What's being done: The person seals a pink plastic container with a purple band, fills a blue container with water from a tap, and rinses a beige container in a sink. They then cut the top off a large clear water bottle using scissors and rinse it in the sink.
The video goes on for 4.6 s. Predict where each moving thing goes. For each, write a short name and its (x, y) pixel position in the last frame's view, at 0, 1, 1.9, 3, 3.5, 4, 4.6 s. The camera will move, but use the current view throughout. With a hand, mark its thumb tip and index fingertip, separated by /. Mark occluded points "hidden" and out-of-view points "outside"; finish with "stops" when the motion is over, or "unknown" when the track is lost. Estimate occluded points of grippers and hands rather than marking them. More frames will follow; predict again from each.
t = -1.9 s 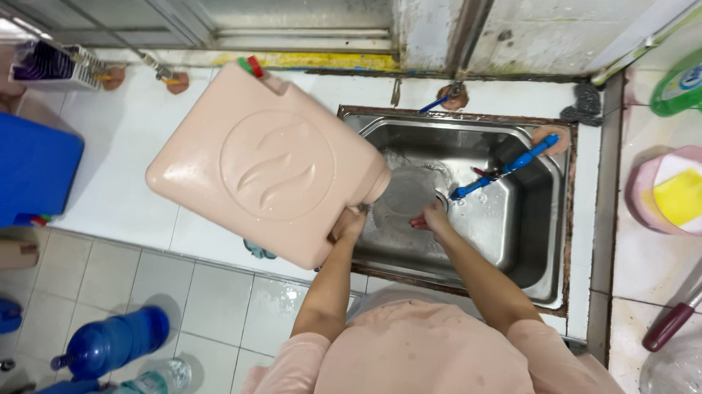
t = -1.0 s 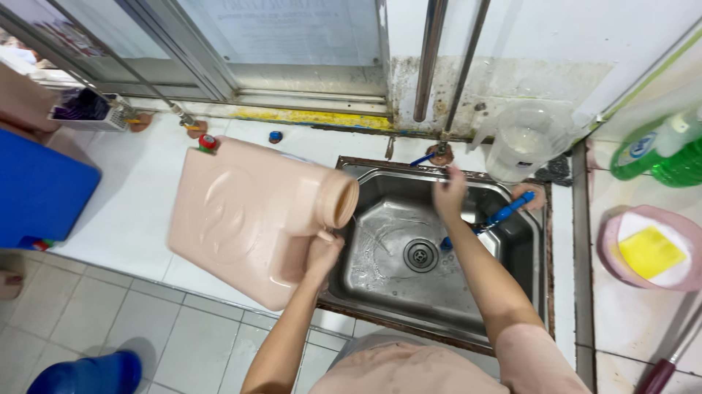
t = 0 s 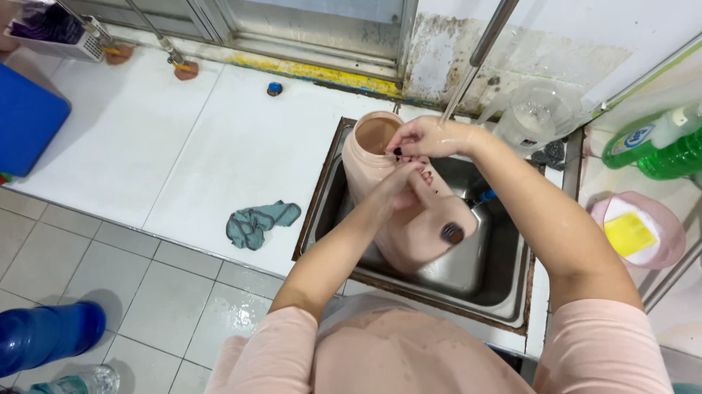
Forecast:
beige plastic jerrycan: (404, 202) (416, 221) (531, 247) (438, 233) (424, 225) (418, 223) (502, 220)
left hand: (429, 161)/(430, 165) (451, 141)/(449, 142) (439, 155)/(432, 158) (416, 162)/(422, 154) (380, 152)/(401, 153) (437, 245)/(458, 230) (443, 178)/(443, 154)
right hand: (400, 145)/(389, 148) (427, 212)/(431, 199) (598, 312)/(609, 294) (412, 119)/(410, 112) (422, 140)/(415, 118) (482, 179)/(478, 159) (653, 341)/(608, 295)

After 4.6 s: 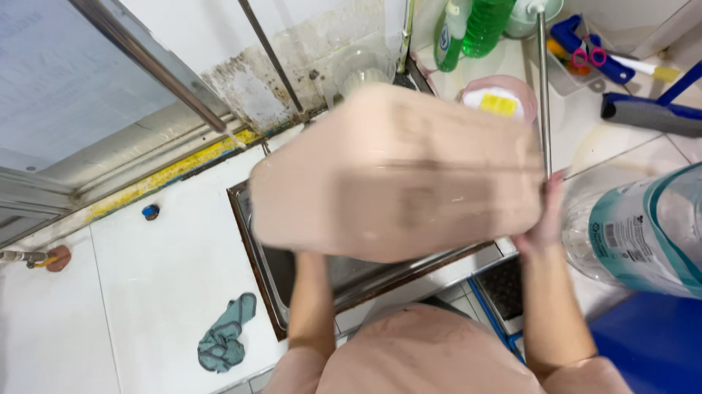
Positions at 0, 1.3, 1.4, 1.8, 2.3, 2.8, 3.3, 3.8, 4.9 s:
beige plastic jerrycan: (397, 175) (327, 169) (323, 174) (367, 175) (360, 171) (391, 169) (408, 169) (408, 175) (396, 158)
teal cleaning cloth: (225, 336) (225, 336) (225, 336) (225, 336) (225, 336) (188, 391) (143, 305) (199, 338) (242, 283)
left hand: (331, 179)/(315, 161) (229, 183)/(237, 168) (221, 164)/(233, 142) (287, 131)/(306, 119) (267, 145)/(274, 128) (212, 339)/(170, 353) (176, 272)/(159, 260) (210, 345)/(181, 341) (271, 279)/(266, 261)
right hand: (556, 181)/(511, 168) (393, 139)/(385, 138) (385, 140)/(381, 136) (425, 227)/(420, 206) (423, 218)/(417, 194) (443, 206)/(432, 184) (465, 210)/(457, 189) (461, 213)/(453, 191) (464, 223)/(456, 206)

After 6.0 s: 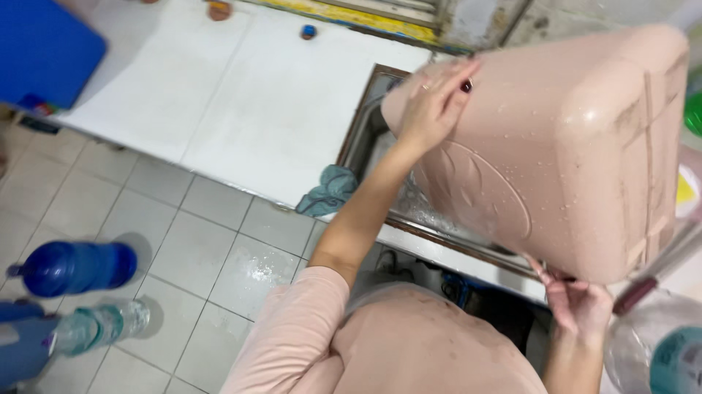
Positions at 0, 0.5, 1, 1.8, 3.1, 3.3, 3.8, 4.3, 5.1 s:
beige plastic jerrycan: (548, 153) (513, 139) (418, 107) (127, 54) (139, 57) stops
teal cleaning cloth: (329, 190) (329, 190) (329, 190) (329, 190) (329, 190) (342, 194) (217, 147) (357, 62) (389, 240)
left hand: (461, 98)/(468, 67) (410, 91)/(419, 70) (290, 82)/(305, 53) (42, 95)/(58, 77) (117, 158)/(117, 155) (150, 184)/(152, 180) (194, 188)/(195, 178) (211, 190)/(207, 180) (381, 247)/(394, 235)
right hand: (578, 288)/(583, 255) (569, 236)/(570, 194) (490, 142)/(468, 124) outside (301, 118)/(307, 94) (342, 208)/(359, 192) (240, 196)/(223, 176) (355, 103)/(371, 88) (398, 264)/(407, 255)

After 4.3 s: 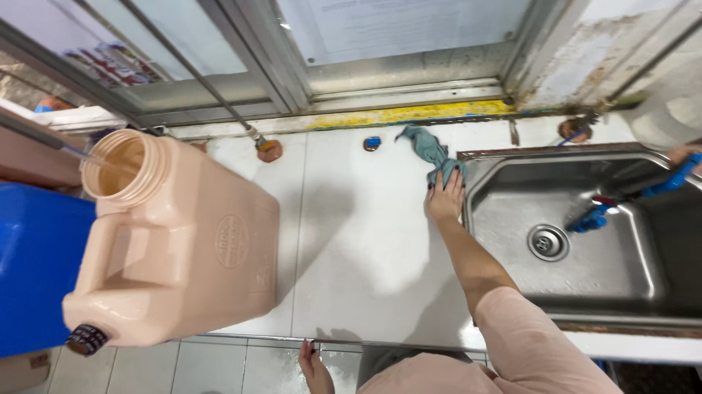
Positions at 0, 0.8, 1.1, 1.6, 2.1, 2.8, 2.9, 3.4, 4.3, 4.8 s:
teal cleaning cloth: (437, 156) (556, 340) (652, 327) outside outside outside outside outside (559, 247) (497, 304)
left hand: (312, 341)/(300, 328) (526, 338)/(533, 319) (626, 317)/(619, 298) (686, 281)/(700, 261) outside outside/(694, 132) outside/(674, 133) (679, 121)/(653, 135) (529, 193)/(504, 181) (487, 321)/(479, 304)
right hand: (427, 189)/(438, 168) (560, 354)/(564, 340) (630, 327)/(652, 298) (649, 276)/(624, 242) (661, 246)/(639, 187) (615, 169)/(606, 139) (597, 164)/(589, 154) (602, 170)/(600, 157) outside unknown

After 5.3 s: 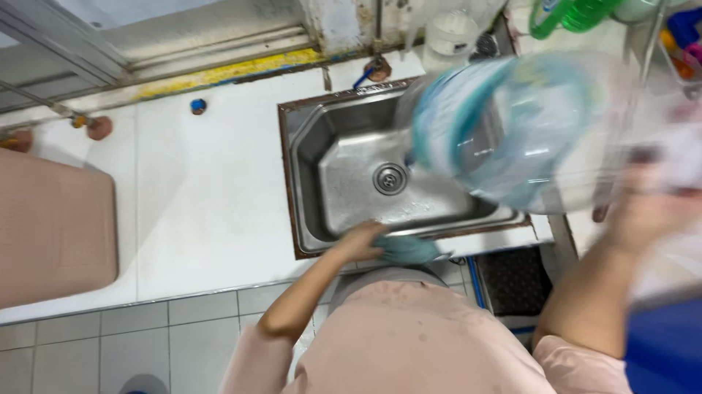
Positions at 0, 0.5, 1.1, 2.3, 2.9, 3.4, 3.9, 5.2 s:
teal cleaning cloth: (406, 248) (253, 236) (223, 242) stops
large clear water bottle with teal label: (422, 190) (357, 175) (360, 173) (361, 169) (339, 195) (329, 196) (327, 191) (335, 186)
pink-handled scissors: (693, 53) (693, 53) (693, 53) (691, 44) (507, 126) (359, 222) (371, 218) (371, 189)
white bottle cap: hidden (358, 152) (355, 152) (337, 159) (301, 192) (296, 197) (299, 183) (313, 162)
left hand: (378, 251)/(381, 232) (235, 251)/(232, 232) (305, 164)/(302, 148) (348, 164)/(332, 146) (310, 205)/(300, 178) (305, 209)/(289, 185) (302, 194)/(294, 169) (313, 173)/(308, 147)

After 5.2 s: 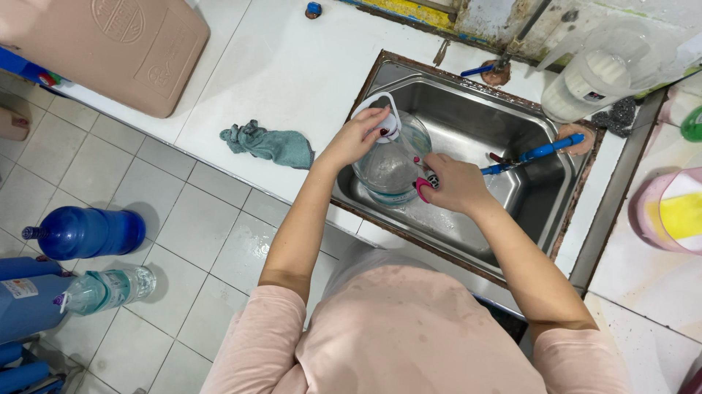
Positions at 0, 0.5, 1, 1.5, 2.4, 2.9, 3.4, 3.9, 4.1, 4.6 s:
large clear water bottle with teal label: (392, 156) (393, 158) (391, 156) (389, 163) (389, 155) (409, 154) (416, 154) (430, 149) stops
pink-handled scissors: (421, 178) (421, 178) (415, 181) (425, 168) (417, 151) (438, 194) (437, 189) (441, 185) (445, 186) (443, 179)
white bottle cap: (386, 124) (386, 124) (379, 125) (379, 143) hidden hidden hidden hidden hidden hidden
left hand: (380, 132)/(391, 107) (380, 133)/(391, 109) (376, 135)/(384, 110) (383, 163)/(390, 139) (359, 120)/(360, 106) (394, 109)/(393, 105) (403, 111)/(399, 107) (415, 129)/(411, 114) (417, 126)/(410, 110) (415, 129)/(422, 109)
right hand: (422, 187)/(427, 168) (423, 188)/(430, 174) (409, 186)/(409, 176) (394, 174)/(415, 141) (381, 155)/(412, 102) (422, 190)/(426, 177) (414, 185)/(418, 186) (430, 186)/(436, 184) (434, 190)/(448, 186) (434, 180)/(449, 178)

